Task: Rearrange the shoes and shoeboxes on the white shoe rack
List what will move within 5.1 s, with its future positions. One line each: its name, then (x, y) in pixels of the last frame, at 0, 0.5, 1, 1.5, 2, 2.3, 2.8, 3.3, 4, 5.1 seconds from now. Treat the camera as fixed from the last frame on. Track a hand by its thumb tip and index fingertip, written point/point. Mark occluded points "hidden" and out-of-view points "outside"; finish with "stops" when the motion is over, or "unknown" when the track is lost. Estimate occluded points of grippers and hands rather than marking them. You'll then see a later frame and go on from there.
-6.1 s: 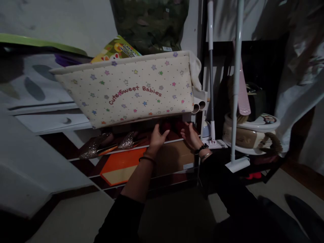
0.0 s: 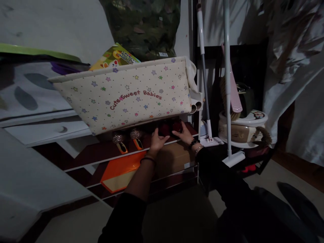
left hand: (169, 136)/(160, 127) (159, 148)/(154, 139) (155, 168)/(148, 154) (143, 205)/(139, 171) (144, 206)/(140, 177) (143, 207)/(141, 180) (146, 208)/(147, 186) (155, 174)/(145, 190) (156, 176)/(153, 186) (166, 183)/(165, 180)
right hand: (172, 131)/(177, 119) (179, 136)/(184, 126) (170, 156)/(171, 150) (183, 182)/(185, 143) (187, 181)/(190, 142) (185, 182)/(187, 143) (185, 183)/(186, 144) (186, 159)/(193, 169) (187, 162)/(194, 172) (178, 177)/(169, 165)

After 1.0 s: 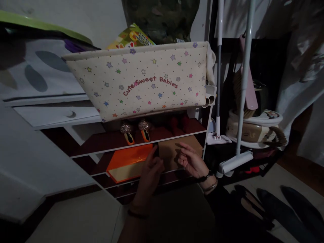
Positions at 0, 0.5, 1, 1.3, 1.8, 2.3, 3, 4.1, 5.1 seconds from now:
brown UGG shoebox: (176, 151) (176, 151) (176, 151) (176, 151) (176, 151) (176, 151) (176, 151) (184, 151) (186, 171)
left hand: (164, 159)/(157, 145) (155, 195)/(150, 160) (155, 196)/(152, 166) (155, 197)/(153, 169) (158, 198)/(159, 176) (163, 166)/(152, 181) (163, 169)/(158, 178) (173, 176)/(171, 173) (154, 165)/(160, 163)
right hand: (180, 149)/(180, 143) (196, 175)/(196, 136) (201, 174)/(202, 135) (198, 175)/(199, 136) (199, 176)/(199, 137) (196, 152)/(203, 164) (196, 157)/(203, 167) (183, 172)/(176, 159) (197, 210)/(189, 203)

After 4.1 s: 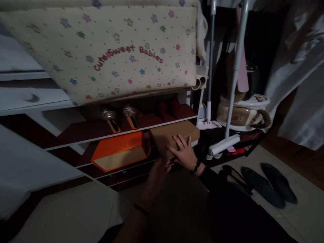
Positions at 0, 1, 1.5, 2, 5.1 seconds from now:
orange shoebox: (120, 152) (120, 152) (120, 152) (120, 152) (110, 203)
brown UGG shoebox: (174, 138) (175, 156) (172, 161) (183, 171) (177, 139)
left hand: (162, 163)/(161, 159) (143, 152)/(149, 151) (139, 155)/(150, 150) (143, 156)/(149, 153) (96, 211)/(111, 199)
right hand: (173, 158)/(166, 146) (186, 190)/(179, 185) (190, 198)/(213, 166) (210, 185)/(220, 169) (164, 191)/(156, 183)

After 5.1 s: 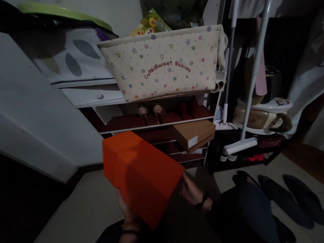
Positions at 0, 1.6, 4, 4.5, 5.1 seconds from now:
orange shoebox: (141, 175) (140, 139) stops
right hand: (182, 172)/(175, 168) (157, 137)/(159, 132) (192, 114)/(190, 100) (183, 114)/(174, 110) (157, 126)/(156, 117)

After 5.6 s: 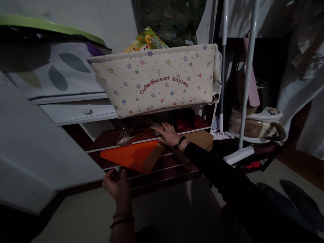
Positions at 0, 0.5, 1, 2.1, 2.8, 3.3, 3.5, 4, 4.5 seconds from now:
brown UGG shoebox: (196, 143) (196, 143) (196, 143) (196, 143) (196, 143) (196, 143) (196, 143) (196, 151) (191, 149)
left hand: (124, 169)/(114, 171) (135, 166)/(128, 165) (170, 167)/(170, 164) (148, 161)/(163, 180) (158, 156)/(169, 179) (156, 159)/(171, 183) (156, 161)/(171, 185) (172, 159)/(177, 162) (170, 156)/(178, 157)
right hand: (158, 140)/(153, 127) (183, 152)/(179, 151) (183, 169)/(190, 172) (212, 145)/(206, 168) (212, 143)/(207, 169) (217, 144)/(214, 172) (218, 145)/(215, 174) (197, 154)/(202, 139) (194, 166)/(187, 151)

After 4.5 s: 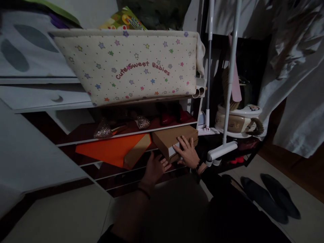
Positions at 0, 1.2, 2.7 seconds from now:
brown UGG shoebox: (174, 142) (179, 161) (181, 160)
left hand: (153, 151)/(163, 152) (141, 158)/(148, 157) (158, 157)/(153, 149)
right hand: (178, 161)/(172, 146) (194, 192)/(193, 170) (205, 166)/(199, 165)

